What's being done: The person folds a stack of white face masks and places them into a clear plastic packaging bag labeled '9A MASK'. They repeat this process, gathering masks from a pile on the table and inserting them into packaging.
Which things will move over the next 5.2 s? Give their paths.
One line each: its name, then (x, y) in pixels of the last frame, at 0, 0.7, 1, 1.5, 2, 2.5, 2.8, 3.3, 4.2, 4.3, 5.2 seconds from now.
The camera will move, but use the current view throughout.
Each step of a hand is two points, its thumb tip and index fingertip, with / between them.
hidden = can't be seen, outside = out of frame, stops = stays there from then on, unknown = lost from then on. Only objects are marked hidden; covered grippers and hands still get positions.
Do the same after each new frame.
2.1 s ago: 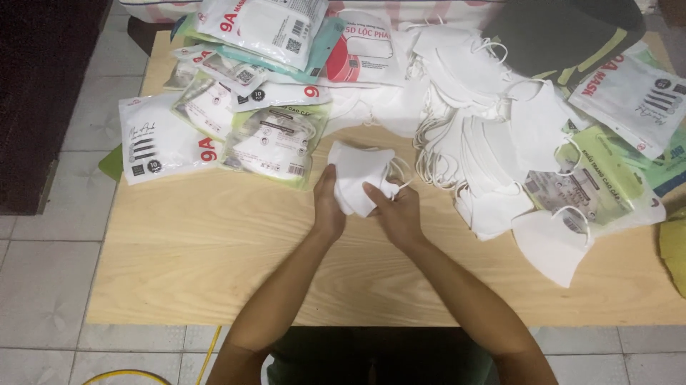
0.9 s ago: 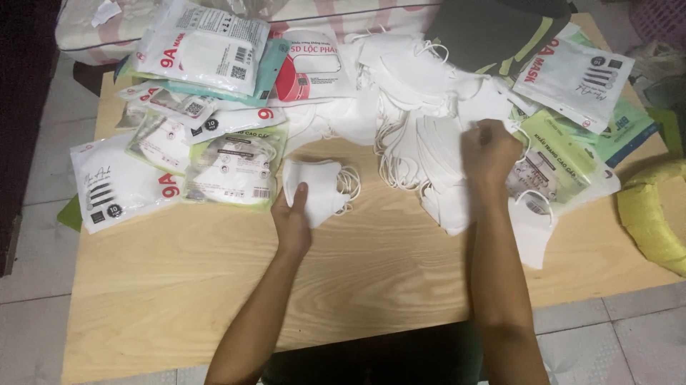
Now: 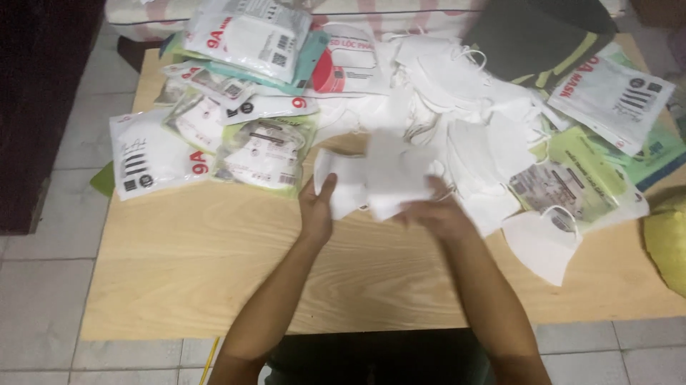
white folded face mask: (398, 178) (353, 188) hidden hidden hidden hidden hidden hidden hidden hidden hidden
white folded face mask: (512, 139) (512, 139) (512, 139) (515, 131) (507, 136) (349, 179) (351, 180) hidden hidden hidden hidden
white folded face mask: hidden hidden hidden hidden hidden (479, 154) (479, 154) (485, 150) (497, 143) (492, 139) (352, 179)
right hand: (405, 207)/(417, 176) (350, 218)/(359, 226) (354, 218)/(361, 224) (489, 152)/(504, 147) (511, 153)/(522, 138) (329, 213)/(329, 196) (337, 216)/(332, 190) (444, 157)/(458, 155) (496, 172)/(506, 147) (481, 163)/(492, 142) (343, 209)/(338, 184)

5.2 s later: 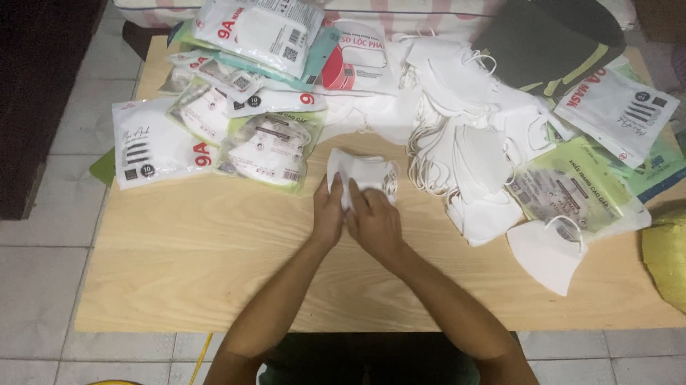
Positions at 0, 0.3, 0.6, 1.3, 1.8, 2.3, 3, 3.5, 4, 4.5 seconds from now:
stack of white face masks: (359, 179) (357, 179) (352, 188) (351, 187) (358, 185) (363, 179) (373, 194) (375, 185) (385, 170) (394, 174)
white folded face mask: (485, 158) (485, 158) (484, 153) (501, 150) (365, 179) hidden hidden hidden hidden hidden
left hand: (334, 176)/(344, 169) (343, 178)/(347, 175) (335, 175)/(338, 171) (331, 173)/(333, 170) (336, 175)/(339, 170) (348, 177)/(347, 168) (374, 196)/(379, 179) (369, 189)/(365, 176) (385, 156)/(371, 136) (400, 157)/(390, 140)
right hand: (351, 207)/(349, 180) (349, 219)/(345, 184) (473, 171)/(484, 157) (500, 174)/(519, 147) (367, 201)/(368, 191) (348, 205)/(349, 195) (375, 205)/(377, 168) (379, 189)/(386, 179) (395, 175)/(404, 169) (398, 188)/(404, 186)

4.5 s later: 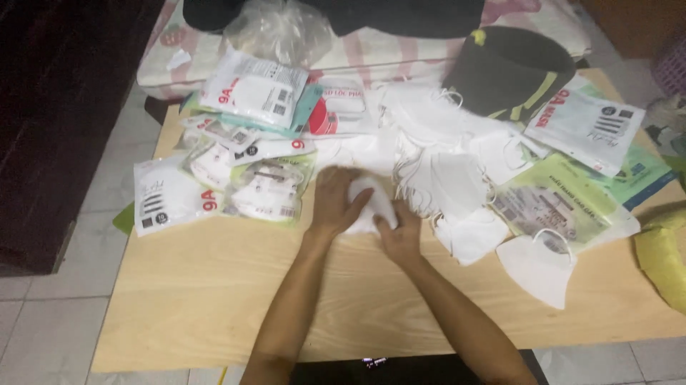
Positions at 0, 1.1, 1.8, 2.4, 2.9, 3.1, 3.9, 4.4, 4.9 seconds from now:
stack of white face masks: (370, 204) (352, 228) stops
left hand: (371, 189)/(362, 174) (351, 187)/(350, 203) (360, 191)/(363, 207) (355, 190)/(360, 204) (355, 192)/(360, 205) (357, 192)/(361, 205) (352, 188)/(356, 202) (355, 192)/(360, 205) (354, 192)/(360, 205)
right hand: (376, 217)/(382, 215) (363, 212)/(366, 205) (360, 221)/(359, 228) (370, 220)/(372, 217) (370, 224)/(356, 226) (359, 225)/(358, 228) (365, 221)/(361, 220) (351, 231)/(354, 233) (354, 229)/(356, 233)

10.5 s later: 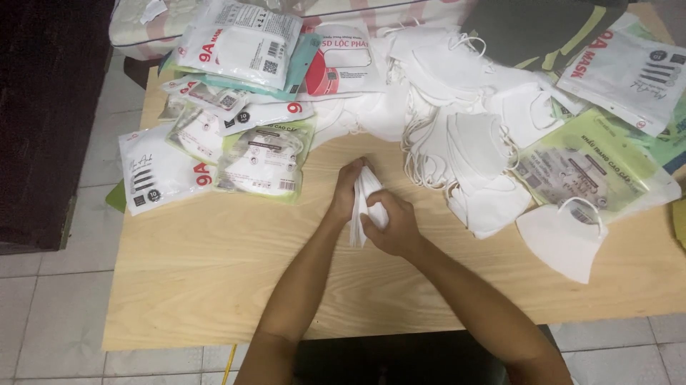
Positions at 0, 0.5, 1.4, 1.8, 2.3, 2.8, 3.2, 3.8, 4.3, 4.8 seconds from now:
right hand: (362, 213)/(369, 205) (376, 206)/(366, 202) (362, 211)/(366, 205) (376, 208)/(373, 194) (365, 207)/(365, 204) (362, 208)/(368, 205) (366, 212)/(373, 214) (374, 212)/(359, 210) (363, 207)/(371, 211) (360, 217)/(361, 213)

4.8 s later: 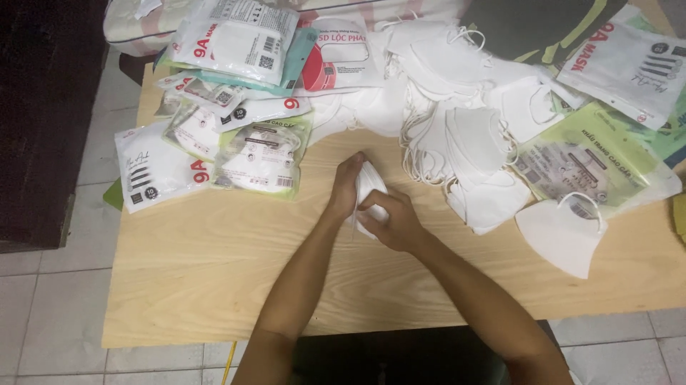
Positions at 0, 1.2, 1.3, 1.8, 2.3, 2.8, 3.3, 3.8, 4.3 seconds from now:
stack of white face masks: (369, 198) (373, 186) (370, 175) (389, 181) (415, 170) (400, 186) (426, 176) (454, 178) (434, 200)
left hand: (360, 155)/(369, 165) (376, 171)/(371, 156) (371, 159)/(365, 146) (382, 192)/(377, 153) (380, 170)/(382, 158) (374, 170)/(381, 154) (372, 190)/(367, 189) (378, 191)/(387, 171) (427, 207)/(437, 182)
right hand: (360, 214)/(361, 210) (383, 172)/(394, 149) (386, 169)/(396, 149) (403, 160)/(408, 163) (438, 148)/(433, 151) (426, 178)/(427, 189) (462, 148)/(446, 164) (457, 146)/(440, 150) (447, 152)/(426, 157)

